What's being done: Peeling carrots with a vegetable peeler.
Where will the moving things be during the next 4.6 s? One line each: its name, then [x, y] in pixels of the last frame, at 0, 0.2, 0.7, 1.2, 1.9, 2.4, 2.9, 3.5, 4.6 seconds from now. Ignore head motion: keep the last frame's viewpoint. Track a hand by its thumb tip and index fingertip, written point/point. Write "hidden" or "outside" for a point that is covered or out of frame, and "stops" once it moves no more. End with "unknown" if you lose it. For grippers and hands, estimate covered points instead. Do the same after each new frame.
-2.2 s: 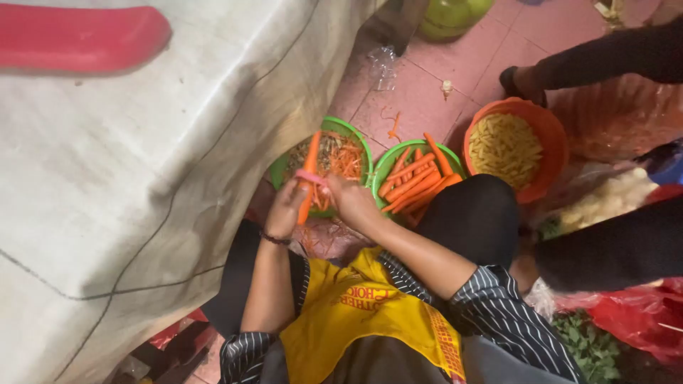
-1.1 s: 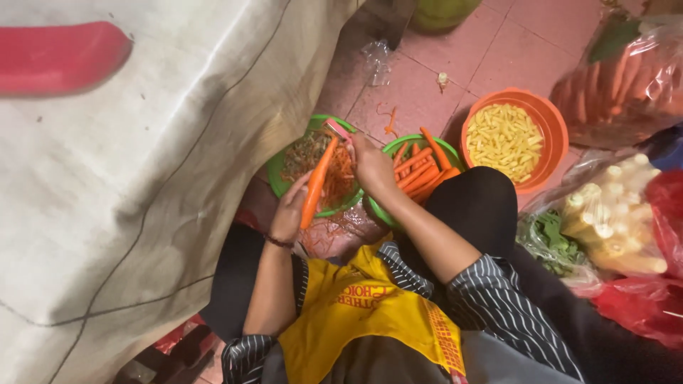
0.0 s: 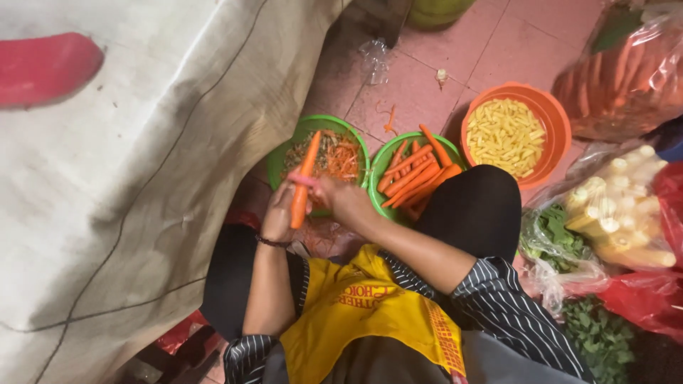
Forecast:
pink vegetable peeler: [304, 180] [335, 128] [343, 127] [354, 129] [312, 221] [322, 207] [305, 226] [318, 174] [332, 154]
thick tapered carrot: [305, 179] [311, 185] [309, 189] [309, 189] [297, 208] [306, 211] [305, 214] stops
left hand: [293, 182]/[302, 167] [299, 190]/[308, 173] [298, 192]/[306, 176] [302, 200]/[299, 190] [273, 171]/[291, 175] [290, 170]/[310, 169] [291, 173]/[312, 171] [301, 171]/[312, 166] [301, 173]/[314, 165]
right hand: [317, 193]/[322, 186] [343, 145]/[346, 143] [348, 141]/[354, 136] [346, 149]/[348, 141] [329, 231]/[329, 222] [338, 216]/[341, 210] [325, 231]/[327, 221] [331, 188]/[335, 186] [344, 170]/[349, 166]

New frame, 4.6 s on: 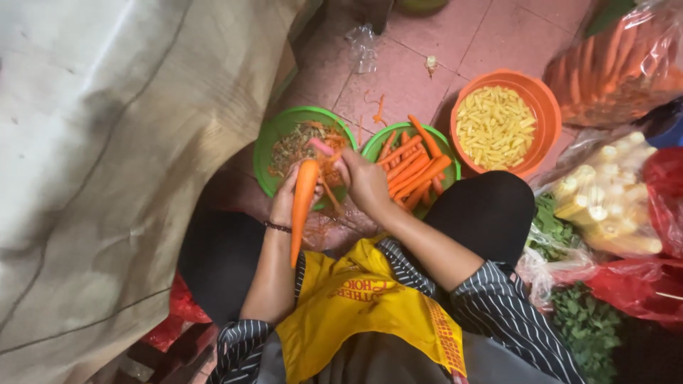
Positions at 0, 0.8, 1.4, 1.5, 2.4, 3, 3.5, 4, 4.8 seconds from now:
pink vegetable peeler: [323, 148] [311, 166] [320, 149] [293, 197] [312, 165] [285, 222] [310, 184] [331, 165] [312, 167]
thick tapered carrot: [301, 211] [295, 214] [294, 212] [285, 207] [287, 206] [281, 207] [292, 234] [320, 207] [296, 208]
left hand: [293, 168]/[307, 160] [289, 169]/[305, 167] [287, 166]/[303, 160] [273, 166]/[284, 158] [276, 162]/[294, 160] [264, 167]/[280, 161] [279, 166]/[292, 162] [306, 172]/[314, 165] [279, 165]/[289, 154]
right hand: [335, 165]/[341, 160] [329, 179]/[332, 175] [333, 164]/[340, 162] [313, 209]/[316, 202] [326, 174]/[329, 169] [307, 215]/[310, 207] [324, 201]/[332, 195] [326, 184]/[328, 183] [327, 180]/[331, 177]

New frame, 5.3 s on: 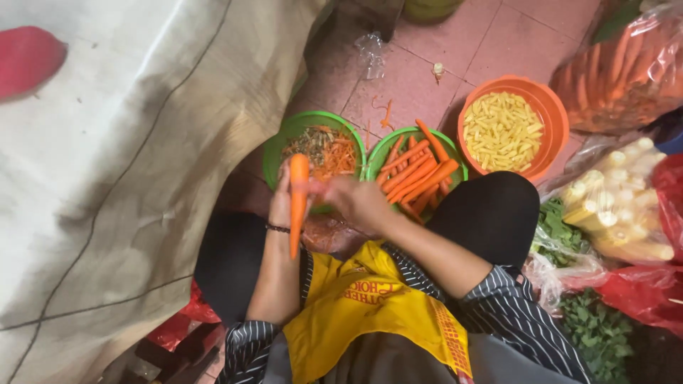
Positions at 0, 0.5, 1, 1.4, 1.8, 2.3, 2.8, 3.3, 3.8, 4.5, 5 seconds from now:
pink vegetable peeler: [311, 187] [309, 183] [302, 198] [323, 152] [323, 148] [321, 149] [323, 145] [329, 144] [329, 145] [323, 152] [321, 150]
thick tapered carrot: [298, 205] [294, 205] [291, 204] [299, 208] [306, 209] [303, 212] [307, 212] [307, 208] [314, 183] [310, 181] [313, 200]
left hand: [281, 167]/[294, 158] [279, 169]/[299, 167] [276, 169]/[285, 160] [285, 167]/[308, 162] [299, 172]/[311, 162] [295, 173]/[310, 170] [301, 174]/[312, 165] [294, 171]/[312, 170] [319, 186]/[304, 161] [313, 183]/[304, 166] [298, 174]/[313, 166]
right hand: [329, 197]/[332, 191] [326, 191]/[330, 185] [322, 203]/[320, 194] [334, 168]/[336, 164] [332, 164]/[337, 160] [332, 165]/[338, 163] [331, 162]/[338, 156] [336, 155]/[343, 153] [338, 157]/[342, 156] [331, 160]/[337, 159] [331, 161]/[333, 156]

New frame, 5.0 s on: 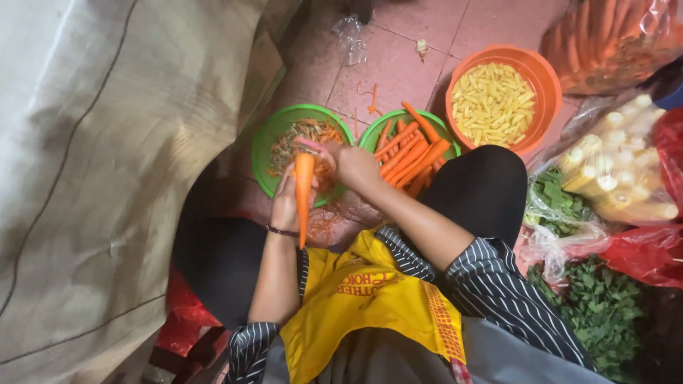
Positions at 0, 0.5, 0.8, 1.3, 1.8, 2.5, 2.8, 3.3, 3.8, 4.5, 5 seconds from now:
pink vegetable peeler: [311, 145] [305, 147] [304, 145] [301, 184] [373, 160] [362, 171] [347, 134] [326, 130] [300, 170] [337, 104] [326, 116]
thick tapered carrot: [303, 197] [298, 198] [300, 200] [298, 182] [372, 155] [412, 158] stops
slender carrot: hidden hidden hidden hidden hidden hidden hidden [309, 154] [305, 162] [312, 168] [305, 168]
left hand: [290, 171]/[305, 161] [280, 168]/[306, 174] [284, 168]/[307, 177] [294, 175]/[292, 177] [272, 169]/[265, 167] [303, 175]/[266, 155] [310, 173]/[300, 156] [319, 176]/[304, 153] [306, 180]/[310, 170] [306, 183]/[310, 162] [303, 184]/[302, 163]
right hand: [321, 155]/[324, 149] [316, 160]/[318, 155] [316, 157]/[316, 152] [305, 208]/[314, 187] [376, 185]/[378, 161] [375, 172]/[376, 171] [371, 139]/[371, 135] [336, 152]/[342, 145] [322, 168]/[326, 161] [349, 119]/[357, 116] [339, 131]/[346, 128]

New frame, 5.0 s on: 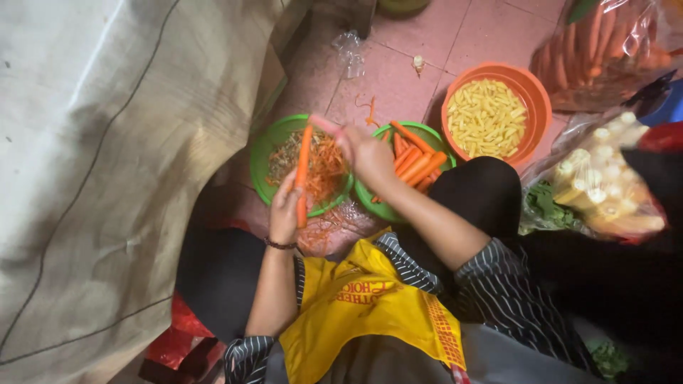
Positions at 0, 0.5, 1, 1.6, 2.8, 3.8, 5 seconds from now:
pink vegetable peeler: [326, 125] [306, 164] [297, 185] [317, 127] [302, 149] [318, 121] [289, 200]
slender carrot: [302, 175] [294, 176] [292, 178] [303, 180] [298, 176] [305, 180] [280, 210]
left hand: [300, 190]/[299, 170] [292, 190]/[294, 172] [288, 189]/[289, 169] [302, 199]/[300, 172] [293, 189]/[298, 168] [301, 195]/[301, 171] [256, 173]/[273, 171]
right hand: [338, 140]/[344, 136] [321, 173]/[330, 167] [314, 193]/[316, 183] [329, 140]/[332, 131] [317, 157]/[326, 152] [331, 135]/[339, 130] [308, 212]/[307, 206]

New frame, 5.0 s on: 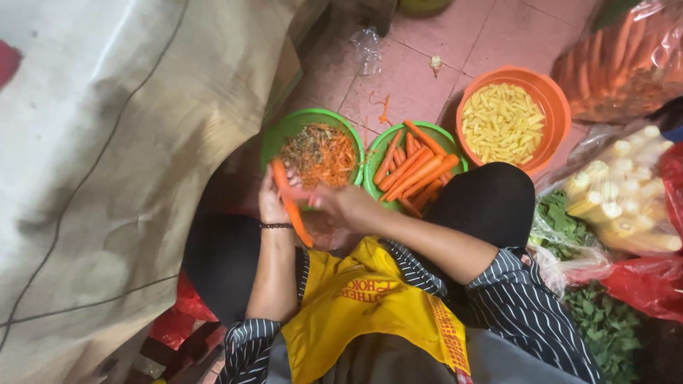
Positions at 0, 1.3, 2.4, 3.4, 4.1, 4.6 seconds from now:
pink vegetable peeler: [299, 194] [302, 177] [298, 196] [306, 156] [295, 202] [292, 229]
left hand: [267, 166]/[284, 165] [281, 170]/[287, 163] [284, 169]/[293, 161] [285, 171]/[296, 166] [275, 169]/[279, 159] [275, 169]/[287, 164]
right hand: [317, 207]/[317, 201] [317, 188]/[322, 186] [313, 206]/[321, 201] [320, 166]/[325, 164] [313, 208]/[321, 204] [312, 230]/[314, 220]

